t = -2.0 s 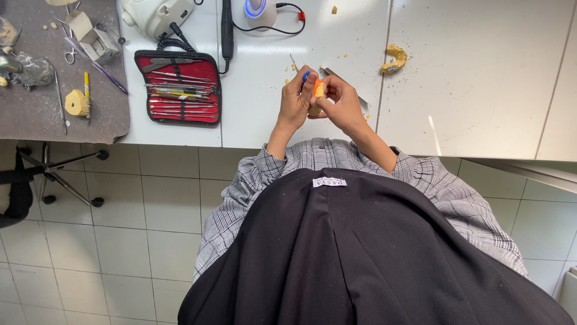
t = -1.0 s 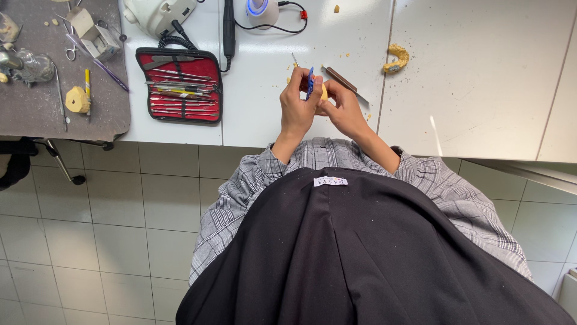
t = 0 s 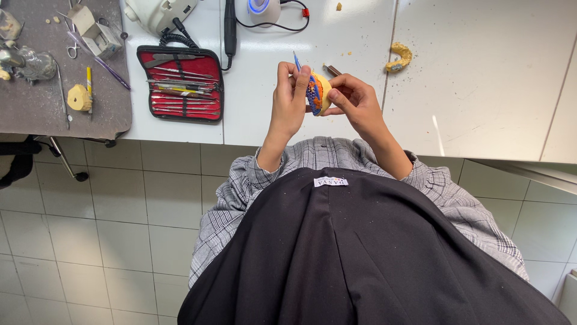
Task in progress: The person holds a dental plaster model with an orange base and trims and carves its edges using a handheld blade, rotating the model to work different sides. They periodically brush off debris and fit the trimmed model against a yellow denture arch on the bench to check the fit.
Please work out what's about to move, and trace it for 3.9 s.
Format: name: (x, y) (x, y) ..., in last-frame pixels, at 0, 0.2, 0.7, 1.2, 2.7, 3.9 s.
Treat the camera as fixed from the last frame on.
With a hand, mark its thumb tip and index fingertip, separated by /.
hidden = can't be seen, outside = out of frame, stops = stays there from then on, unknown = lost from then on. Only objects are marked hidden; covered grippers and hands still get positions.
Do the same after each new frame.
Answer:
blue dental tray with orange impression: (314, 94) (315, 94) (321, 95) (317, 93) (313, 87) (319, 78)
yellow plaster dental cast: (325, 92) (326, 93) (331, 101) (328, 98) (322, 93) (329, 79)
left hand: (304, 69)/(300, 78) (307, 73)/(300, 79) (317, 92)/(314, 87) (313, 91)/(312, 91) (303, 84)/(311, 84) (317, 90)/(314, 63)
right hand: (331, 91)/(325, 90) (328, 97)/(325, 89) (317, 116)/(326, 98) (323, 105)/(323, 101) (312, 92)/(322, 80) (328, 97)/(332, 77)

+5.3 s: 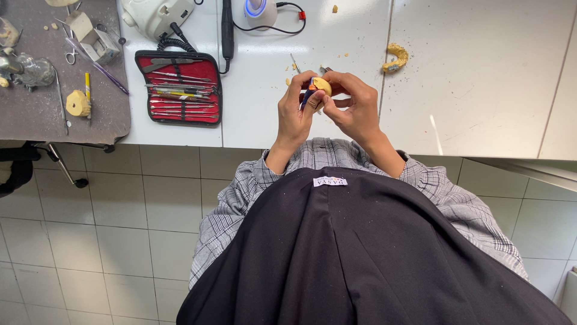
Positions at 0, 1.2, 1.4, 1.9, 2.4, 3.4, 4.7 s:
blue dental tray with orange impression: (310, 91) (306, 88) (309, 90) (309, 96) (311, 103) (317, 107) (320, 106)
yellow plaster dental cast: (322, 88) (320, 88) (321, 88) (325, 93) (330, 101) (336, 105) (336, 103)
left hand: (323, 91)/(315, 75) (315, 90)/(311, 76) (309, 86)/(312, 72) (307, 90)/(317, 72) (307, 99)/(319, 77) (319, 112)/(321, 82) (318, 106)/(313, 78)
right hand: (321, 94)/(323, 75) (318, 102)/(321, 77) (322, 100)/(323, 74) (329, 105)/(331, 76) (333, 112)/(337, 82) (342, 111)/(348, 85) (343, 107)/(340, 80)

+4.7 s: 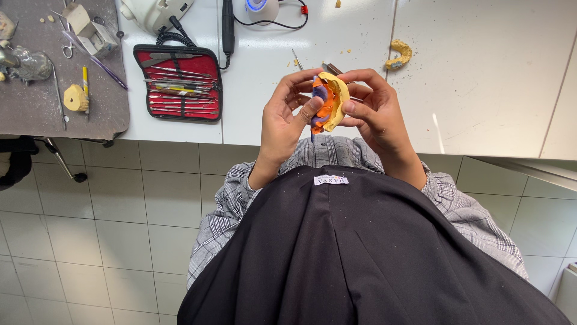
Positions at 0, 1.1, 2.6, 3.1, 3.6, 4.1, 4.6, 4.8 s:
blue dental tray with orange impression: (321, 103) (320, 81) (321, 86) (322, 87) (321, 89) (321, 94) (323, 95) (324, 97)
yellow plaster dental cast: (337, 100) (338, 82) (350, 89) (357, 98) (359, 98) (362, 98) (360, 102) (360, 103)
left hand: (319, 102)/(315, 74) (329, 97)/(323, 78) (305, 94)/(326, 80) (301, 89)/(328, 80) (302, 87)/(331, 83) (305, 92)/(326, 80) (305, 94)/(330, 84) (304, 94)/(333, 89)
right hand: (345, 104)/(342, 77) (336, 96)/(339, 75) (369, 85)/(342, 79) (374, 101)/(354, 85) (377, 101)/(356, 85) (384, 92)/(350, 86) (379, 105)/(353, 87) (379, 109)/(355, 88)

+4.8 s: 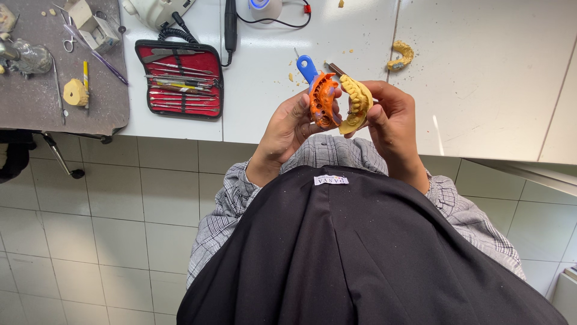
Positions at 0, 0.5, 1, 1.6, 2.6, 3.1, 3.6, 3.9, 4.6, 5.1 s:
blue dental tray with orange impression: (321, 98) (322, 103) (315, 102) (315, 104) (308, 104) (310, 106) (307, 105) (307, 104) (310, 106) (311, 106)
yellow plaster dental cast: (357, 104) (355, 105) (338, 106) (337, 106) (332, 105) (335, 107) (341, 109) (345, 110) (349, 111) (349, 111)
left hand: (301, 95)/(330, 90) (306, 101)/(325, 85) (312, 107)/(318, 85) (314, 110)/(315, 89) (320, 119)/(304, 95) (311, 119)/(306, 90) (295, 116)/(309, 92) (288, 109)/(314, 87) (285, 100)/(322, 92) (288, 100)/(326, 94)
right hand: (376, 110)/(352, 89) (378, 104)/(347, 90) (352, 108)/(335, 88) (349, 112)/(341, 83) (383, 100)/(336, 82) (350, 105)/(331, 82) (357, 108)/(334, 83) (358, 111)/(341, 83) (363, 116)/(345, 83) (363, 118)/(348, 84)

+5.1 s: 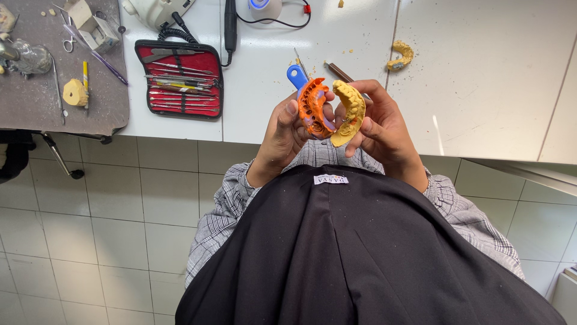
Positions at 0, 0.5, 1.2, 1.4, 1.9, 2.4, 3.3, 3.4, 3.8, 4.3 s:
blue dental tray with orange impression: (312, 107) (311, 107) (312, 107) (313, 102) (312, 89) (315, 99) (309, 95) (308, 95) (311, 100) (312, 100)
yellow plaster dental cast: (350, 112) (351, 120) (347, 113) (344, 111) (344, 92) (345, 97) (331, 103) (332, 102) (334, 104) (335, 105)
left hand: (289, 101)/(327, 95) (286, 99)/(326, 94) (288, 100)/(324, 93) (292, 103)/(321, 84) (295, 91)/(320, 79) (298, 95)/(320, 82) (321, 115)/(309, 85) (322, 117)/(311, 84) (328, 124)/(314, 86) (329, 125)/(318, 88)
right hand: (364, 119)/(348, 84) (364, 124)/(346, 92) (361, 121)/(346, 86) (358, 116)/(343, 85) (354, 100)/(346, 69) (356, 103)/(345, 74) (336, 118)/(337, 83) (337, 119)/(338, 85) (338, 121)/(342, 92) (338, 126)/(344, 96)

